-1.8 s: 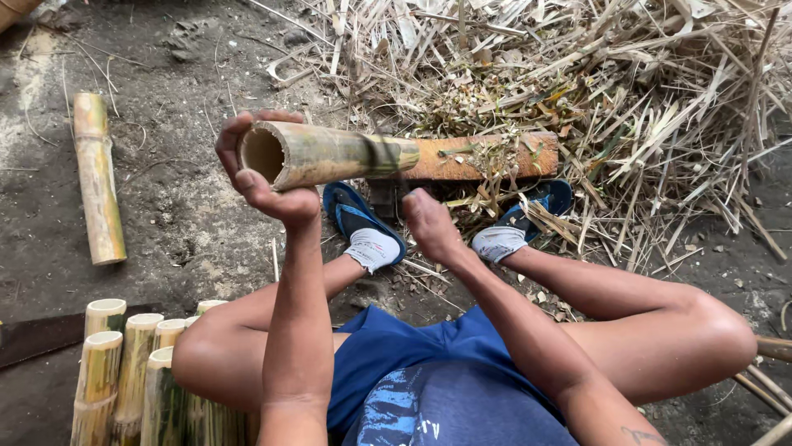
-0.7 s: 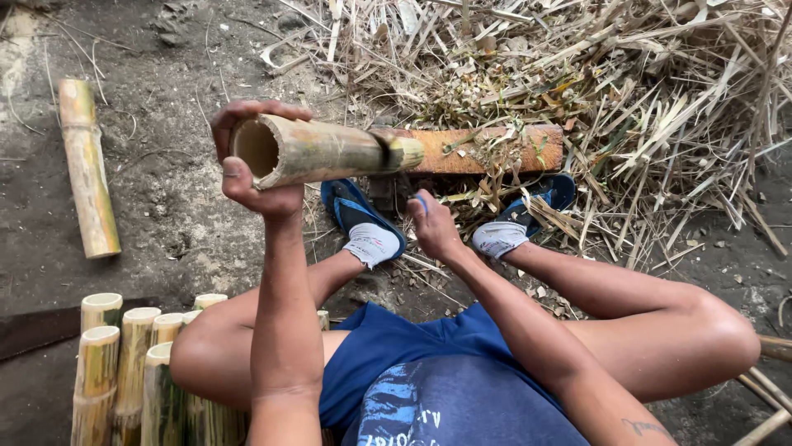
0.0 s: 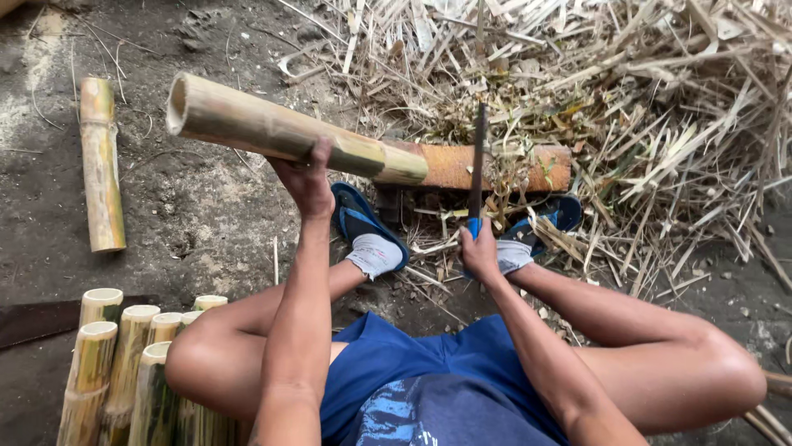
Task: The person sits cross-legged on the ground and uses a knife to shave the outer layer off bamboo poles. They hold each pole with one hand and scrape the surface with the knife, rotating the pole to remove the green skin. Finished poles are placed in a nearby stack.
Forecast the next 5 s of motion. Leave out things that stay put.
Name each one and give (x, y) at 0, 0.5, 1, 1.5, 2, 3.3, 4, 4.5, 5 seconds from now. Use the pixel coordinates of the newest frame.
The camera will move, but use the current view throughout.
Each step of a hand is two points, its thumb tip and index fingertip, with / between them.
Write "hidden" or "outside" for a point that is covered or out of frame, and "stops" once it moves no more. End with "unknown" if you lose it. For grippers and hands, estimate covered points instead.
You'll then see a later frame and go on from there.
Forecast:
long hollow bamboo tube: (299, 138) (300, 119) (298, 100) (294, 101) (290, 112) (298, 116) (272, 110) (307, 140) (290, 126)
long knife with blue handle: (478, 173) (443, 127) (420, 130) (424, 134) (427, 136) (426, 112) (430, 127) (424, 185) (426, 118)
left hand: (324, 146)/(269, 125) (350, 133)/(289, 116) (377, 133)/(314, 113) (373, 133)/(316, 115) (372, 141)/(318, 125) (378, 149)/(342, 123) (347, 134)/(308, 105) (368, 171)/(340, 136) (354, 147)/(293, 130)
right hand: (461, 225)/(472, 224) (455, 198)/(465, 186) (441, 188)/(450, 182) (446, 188)/(454, 180) (445, 190)/(456, 181) (448, 183)/(457, 179) (443, 171)/(453, 168) (446, 231)/(454, 221) (436, 193)/(446, 183)

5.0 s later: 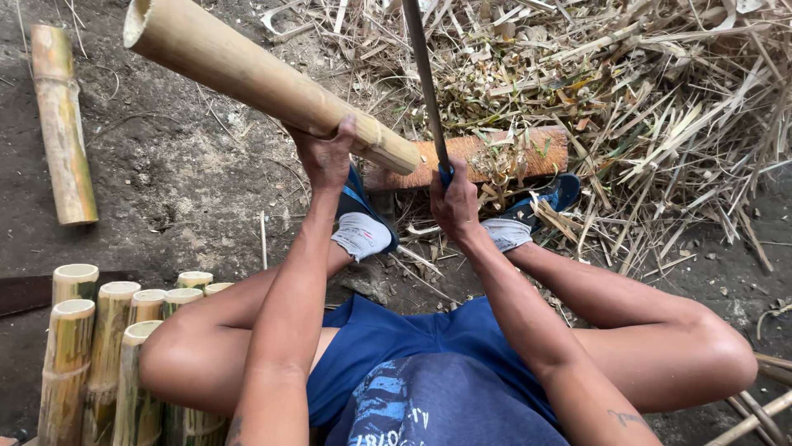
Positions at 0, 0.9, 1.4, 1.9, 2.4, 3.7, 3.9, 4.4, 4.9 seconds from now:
long hollow bamboo tube: (282, 95) (276, 99) (284, 103) (285, 99) (285, 103) (285, 117) (278, 120) stops
long knife with blue handle: (428, 93) (420, 90) (412, 100) (415, 97) (413, 142) (424, 132) (416, 91) (419, 96) (416, 109)
left hand: (351, 122)/(284, 100) (346, 131)/(302, 102) (355, 134)/(318, 103) (353, 137)/(329, 104) (351, 149)/(335, 111) (351, 145)/(314, 118) (346, 146)/(318, 124) (351, 147)/(333, 122) (347, 158)/(336, 131)
right hand: (435, 175)/(446, 164) (436, 175)/(446, 167) (430, 178)/(438, 173) (434, 177)/(440, 174) (437, 187)/(446, 185) (435, 182)/(447, 177) (435, 174)/(446, 167) (440, 178)/(450, 175) (440, 178)/(449, 176)

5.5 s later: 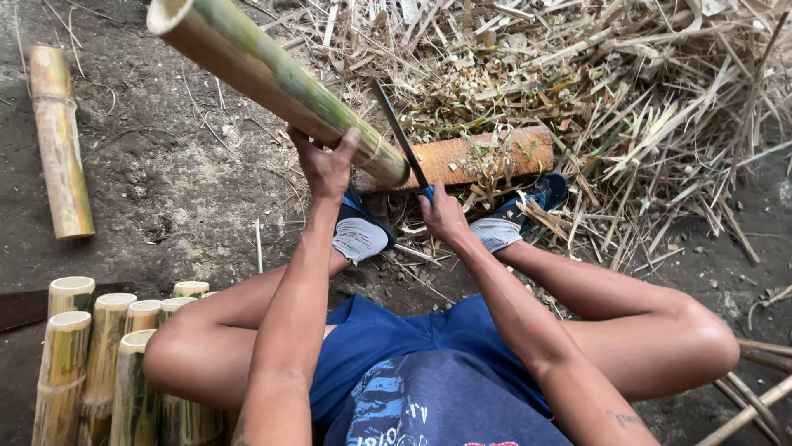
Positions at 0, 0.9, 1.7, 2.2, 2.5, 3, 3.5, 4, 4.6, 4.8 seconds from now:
long hollow bamboo tube: (295, 99) (277, 118) (275, 122) (274, 122) (271, 123) (270, 119) (274, 127) (274, 111) (282, 113) (274, 121)
long knife with blue handle: (403, 142) (419, 95) (418, 144) (411, 140) (415, 103) (406, 102) (427, 152) (419, 97) (426, 127) (430, 84)
left hand: (360, 136)/(306, 109) (349, 144)/(330, 125) (348, 147)/(298, 119) (347, 143)/(285, 122) (342, 143)/(293, 119) (343, 146)/(318, 123) (341, 155)/(311, 123) (345, 131)/(289, 108) (347, 130)/(295, 109) (339, 140)/(306, 118)
right hand: (424, 197)/(434, 192) (433, 175)/(444, 167) (436, 196)/(448, 192) (430, 191)/(439, 190) (435, 184)/(445, 179) (434, 179)/(444, 175) (439, 207)/(451, 203) (431, 173)/(441, 165) (433, 178)/(444, 178) (438, 165)/(448, 160)

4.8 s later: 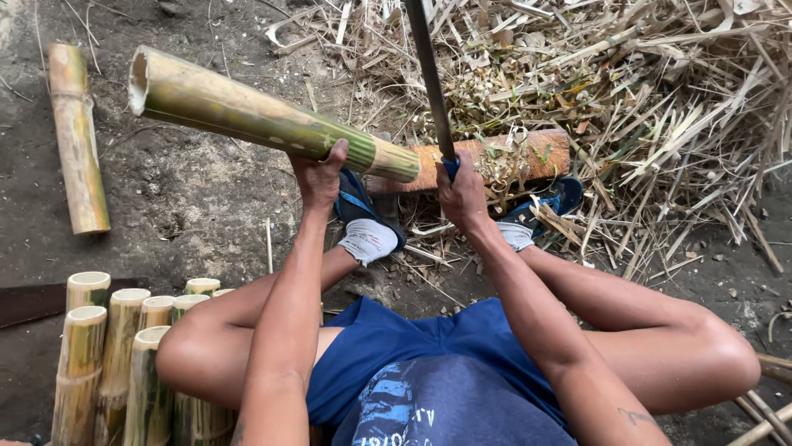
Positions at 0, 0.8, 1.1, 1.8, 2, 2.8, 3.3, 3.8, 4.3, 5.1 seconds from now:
long hollow bamboo tube: (278, 126) (290, 132) (284, 121) (285, 134) (291, 131) (296, 133) (298, 128) (309, 135) (291, 124) (296, 129)
long knife with blue handle: (434, 89) (427, 127) (408, 128) (426, 145) (426, 131) (424, 145) (420, 139) (436, 145) (438, 99) (427, 129)
left hand: (343, 146)/(311, 124) (351, 150)/(333, 126) (350, 150)/(333, 124) (343, 153)/(292, 126) (356, 149)/(304, 126) (361, 153)/(311, 131) (365, 154)/(341, 132) (368, 158)/(347, 134) (356, 145)/(315, 124) (359, 154)/(328, 126)
right hand: (441, 170)/(452, 165) (439, 180)/(450, 178) (435, 183)/(442, 183) (443, 199)/(456, 195) (443, 193)/(454, 187) (441, 192)/(452, 189) (440, 187)/(449, 188) (446, 196)/(457, 192) (445, 179)/(456, 174) (441, 188)/(452, 186)

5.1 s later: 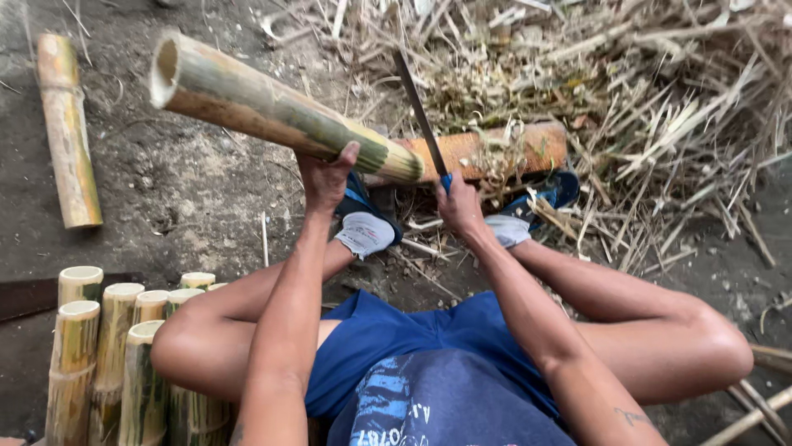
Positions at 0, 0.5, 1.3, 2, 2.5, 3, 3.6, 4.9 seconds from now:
long hollow bamboo tube: (291, 121) (292, 123) (287, 118) (281, 122) (294, 129) (293, 134) (298, 130) (480, 167)
long knife with blue handle: (423, 121) (419, 125) (437, 91) (410, 124) (426, 129) (440, 92) (425, 109) (488, 83)
left hand: (355, 147)/(323, 119) (353, 152)/(334, 130) (362, 141)/(318, 117) (359, 152)/(340, 125) (355, 158)/(321, 127) (357, 151)/(336, 134) (360, 156)/(338, 126) (483, 226)/(462, 168)
right hand: (438, 181)/(449, 180) (434, 187)/(447, 182) (442, 171)/(453, 164) (432, 173)/(442, 174) (438, 187)/(450, 186) (446, 169)/(460, 160) (446, 174)/(456, 172) (477, 192)/(479, 171)

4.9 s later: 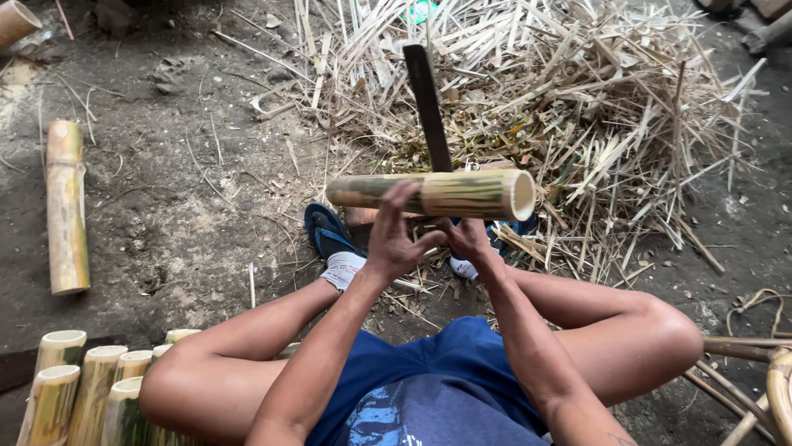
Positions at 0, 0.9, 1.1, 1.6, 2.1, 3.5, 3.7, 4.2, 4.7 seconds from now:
long hollow bamboo tube: (427, 193) (291, 169) (286, 167) (283, 157) (280, 160) (270, 165) (273, 168) (273, 174) (277, 177)
long knife with blue handle: (432, 130) (405, 189) (408, 136) (390, 141) (406, 136) (385, 171) (380, 164) (389, 143) (388, 153)
left hand: (438, 243)/(411, 195) (322, 172)/(253, 166) (312, 169)/(244, 165) (312, 159)/(246, 151) (308, 169)/(248, 148) (321, 182)/(296, 163) (322, 183)/(299, 165) (320, 192)/(308, 173) (323, 198)/(310, 177)
right hand: (436, 220)/(437, 203) (422, 233)/(432, 230) (422, 209)/(431, 196) (418, 211)/(424, 204) (428, 211)/(436, 206) (407, 215)/(414, 213) (404, 213)/(412, 213) (415, 208)/(423, 207) (416, 213)/(425, 209)

